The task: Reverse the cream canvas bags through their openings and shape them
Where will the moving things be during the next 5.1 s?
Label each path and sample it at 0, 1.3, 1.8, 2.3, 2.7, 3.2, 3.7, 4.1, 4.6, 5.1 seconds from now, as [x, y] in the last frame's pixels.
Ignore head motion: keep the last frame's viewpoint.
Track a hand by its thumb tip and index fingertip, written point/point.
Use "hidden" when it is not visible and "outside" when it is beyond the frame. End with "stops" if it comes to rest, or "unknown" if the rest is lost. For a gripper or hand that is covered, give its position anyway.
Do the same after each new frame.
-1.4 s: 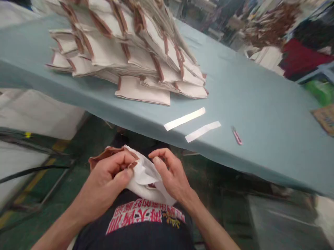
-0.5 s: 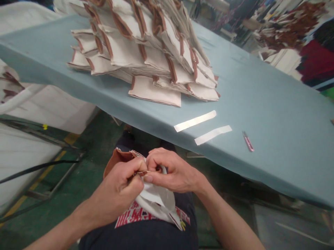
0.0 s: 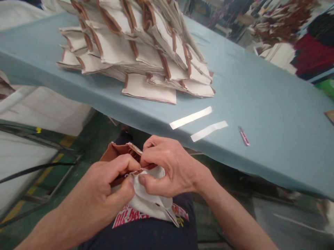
cream canvas bag with brown lining: [144, 191] [143, 187] [138, 188] [137, 188] [140, 187] [140, 188] [137, 194] [138, 193] [140, 190] [156, 202]
left hand: [130, 174]/[138, 187] [119, 181]/[139, 177] [120, 182]/[134, 180] unknown
right hand: [142, 176]/[153, 177] [135, 177]/[140, 179] [145, 182]/[144, 186] [151, 180]/[146, 188] [151, 175]/[148, 184] [150, 176]/[150, 184] [132, 174]/[146, 184] [129, 173]/[144, 180] [118, 172]/[141, 175] [137, 163]/[143, 180]

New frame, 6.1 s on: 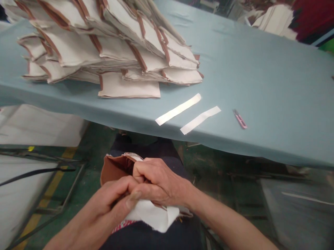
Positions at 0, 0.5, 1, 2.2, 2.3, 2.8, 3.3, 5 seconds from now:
cream canvas bag with brown lining: [144, 201] [143, 197] [143, 194] [127, 210] [126, 209] [126, 201] [127, 206] [143, 209]
right hand: [122, 194]/[143, 185] [130, 191]/[150, 192] [137, 186]/[155, 193] [113, 203]/[127, 206] [116, 201]/[127, 207] [114, 205]/[130, 204] [118, 205]/[129, 211] [129, 177]/[133, 179]

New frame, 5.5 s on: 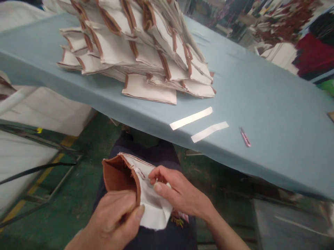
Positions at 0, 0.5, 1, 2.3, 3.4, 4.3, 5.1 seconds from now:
cream canvas bag with brown lining: [144, 191] [136, 184] [141, 180] [121, 172] [128, 188] [138, 186] [130, 184]
right hand: [148, 192]/[150, 189] [124, 225]/[132, 210] [119, 213]/[129, 199] [114, 171]/[132, 156] [139, 157]/[149, 161] [140, 157]/[157, 161] [145, 148]/[145, 160]

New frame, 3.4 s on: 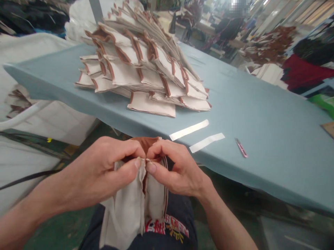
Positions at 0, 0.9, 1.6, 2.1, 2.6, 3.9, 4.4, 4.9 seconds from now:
cream canvas bag with brown lining: [136, 191] [143, 189] [136, 187] [136, 190] [143, 199] [142, 195] [141, 195] [139, 193]
left hand: [138, 159]/[133, 176] [147, 165]/[141, 176] [139, 160]/[137, 173] [138, 158]/[135, 168] [133, 168]/[130, 179] [117, 186]/[144, 171] [125, 167]/[140, 162] unknown
right hand: [145, 164]/[153, 168] [145, 165]/[159, 168] [150, 157]/[150, 167] [149, 157]/[150, 165] [152, 177]/[170, 181] [138, 163]/[151, 175] [138, 170]/[159, 178] [151, 167]/[154, 180]

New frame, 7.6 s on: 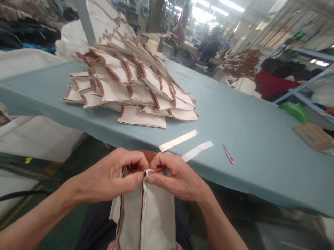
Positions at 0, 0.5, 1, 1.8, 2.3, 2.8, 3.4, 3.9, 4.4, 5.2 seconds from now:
cream canvas bag with brown lining: [146, 207] [151, 209] [146, 211] [132, 215] [138, 216] [138, 213] [135, 219] [128, 230] [131, 222] [137, 221]
left hand: [144, 173]/[141, 183] [144, 172]/[141, 182] [136, 172]/[123, 186] [122, 178]/[116, 194] unknown
right hand: [140, 178]/[156, 177] [142, 176]/[157, 176] [140, 186]/[150, 181] [135, 183]/[143, 186] [137, 182]/[149, 186] [126, 203]/[142, 195] [121, 198]/[147, 195] [135, 195]/[146, 212] [134, 188]/[141, 202] [124, 199]/[154, 199]

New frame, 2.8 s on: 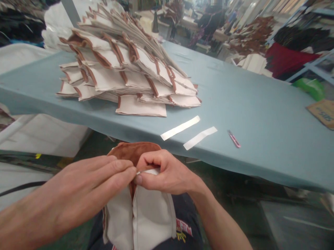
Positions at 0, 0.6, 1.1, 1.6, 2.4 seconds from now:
cream canvas bag with brown lining: [139, 199] [134, 205] [129, 215] [132, 207] [137, 206]
right hand: [126, 191]/[143, 182] [115, 186]/[147, 182] [134, 183]/[146, 198] [132, 175]/[141, 189] [120, 187]/[154, 185]

